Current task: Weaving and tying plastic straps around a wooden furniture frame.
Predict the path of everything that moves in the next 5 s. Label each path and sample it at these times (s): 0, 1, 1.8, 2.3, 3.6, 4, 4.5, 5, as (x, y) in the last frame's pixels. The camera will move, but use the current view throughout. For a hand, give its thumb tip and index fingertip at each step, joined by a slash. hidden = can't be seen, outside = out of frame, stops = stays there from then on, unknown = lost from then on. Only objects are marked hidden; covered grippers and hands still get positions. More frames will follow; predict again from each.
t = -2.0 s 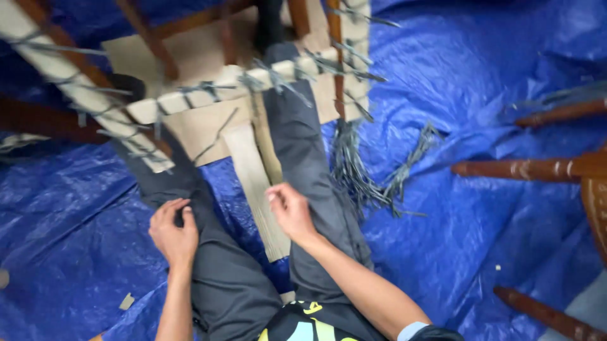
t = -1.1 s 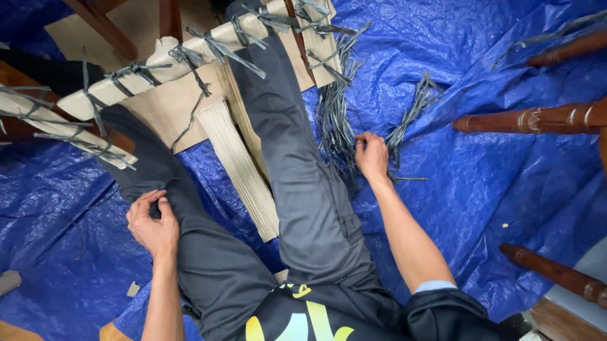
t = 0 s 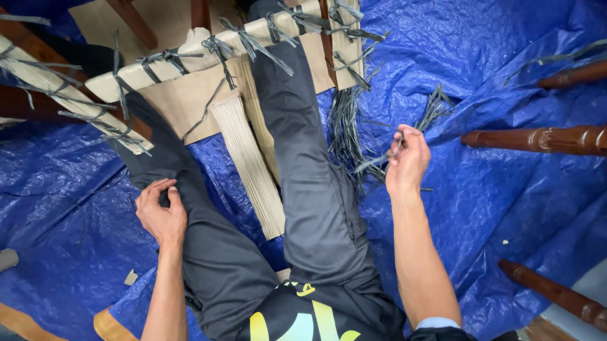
grey plastic strap: (381, 158) (199, 208) (184, 262) (223, 282) (190, 214) outside hidden hidden
left hand: (172, 189)/(173, 182) (196, 207)/(210, 200) (103, 254)/(106, 243) (215, 289)/(206, 273) (134, 232)/(161, 219) outside outside outside
right hand: (406, 131)/(401, 128) (243, 246)/(237, 233) (246, 251)/(253, 252) (234, 273)/(242, 269) (233, 201)/(236, 204) outside outside outside

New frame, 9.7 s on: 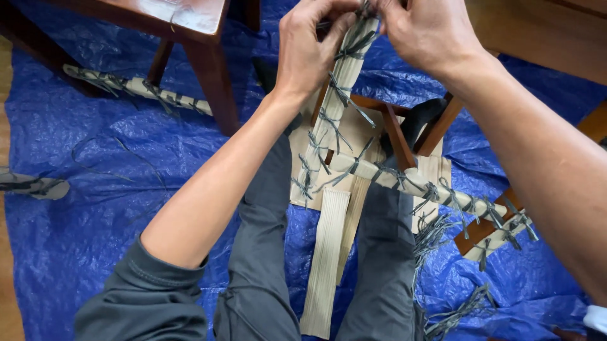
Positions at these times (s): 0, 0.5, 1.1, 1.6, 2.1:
right hand: outside/(381, 10) outside/(381, 4) (371, 12)/(375, 8) (371, 7)/(371, 16) (377, 19)/(376, 17)

